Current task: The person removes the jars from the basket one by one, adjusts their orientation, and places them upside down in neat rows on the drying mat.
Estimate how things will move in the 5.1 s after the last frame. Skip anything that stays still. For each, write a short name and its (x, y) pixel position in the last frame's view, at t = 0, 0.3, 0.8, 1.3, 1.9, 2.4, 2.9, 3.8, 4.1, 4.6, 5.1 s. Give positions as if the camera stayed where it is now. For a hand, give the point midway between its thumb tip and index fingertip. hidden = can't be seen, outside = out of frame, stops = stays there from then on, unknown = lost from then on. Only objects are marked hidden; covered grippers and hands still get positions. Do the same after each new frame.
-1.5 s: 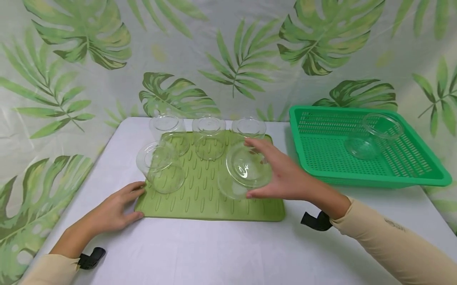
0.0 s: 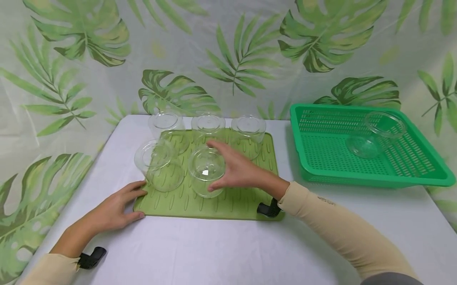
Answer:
right hand: (210, 164) (207, 162) (206, 160) (206, 160) (212, 161) (255, 150) (315, 121) (386, 103) (391, 115) unknown

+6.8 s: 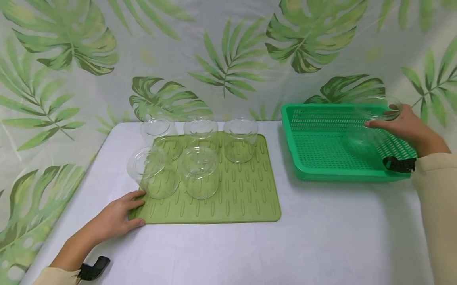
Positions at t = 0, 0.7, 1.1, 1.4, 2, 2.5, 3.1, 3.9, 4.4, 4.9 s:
clear plastic jar: (371, 123) (368, 105) (357, 103) (349, 102) (319, 106) (287, 120) (260, 140) (256, 145) (254, 145) (252, 149)
left hand: (150, 210) (150, 210) (150, 210) (150, 210) (150, 209) (150, 209) (150, 209) (131, 199) (113, 158) (182, 143)
right hand: (381, 112) (375, 95) (363, 94) (354, 93) (323, 101) (291, 120) (264, 140) (260, 145) (258, 145) (257, 149)

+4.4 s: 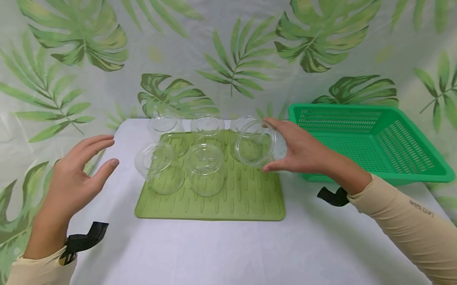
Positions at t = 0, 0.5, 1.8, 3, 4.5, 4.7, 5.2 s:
clear plastic jar: (261, 144) (259, 148) (258, 159) (262, 163) (282, 145) (279, 143) (275, 142)
left hand: (122, 153) (190, 140) (260, 159) (262, 163) (252, 145) stops
right hand: (265, 144) (264, 148) (261, 162) (266, 167) (302, 142) (300, 139) (301, 137)

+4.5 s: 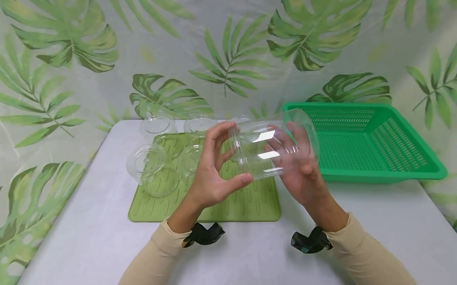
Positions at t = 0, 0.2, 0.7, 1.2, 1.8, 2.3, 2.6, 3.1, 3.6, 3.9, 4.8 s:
clear plastic jar: (274, 146) (271, 144) (268, 144) (272, 148) (289, 149) (299, 149) (299, 151) (299, 157) (294, 156) (285, 157) (253, 170)
left hand: (243, 147) (241, 146) (240, 146) (242, 157) (204, 172) (132, 173) (121, 182) (142, 196) (148, 205) stops
right hand: (295, 142) (293, 140) (293, 138) (297, 142) (310, 142) (319, 143) (315, 144) (309, 152) (299, 151) (290, 151) (258, 163)

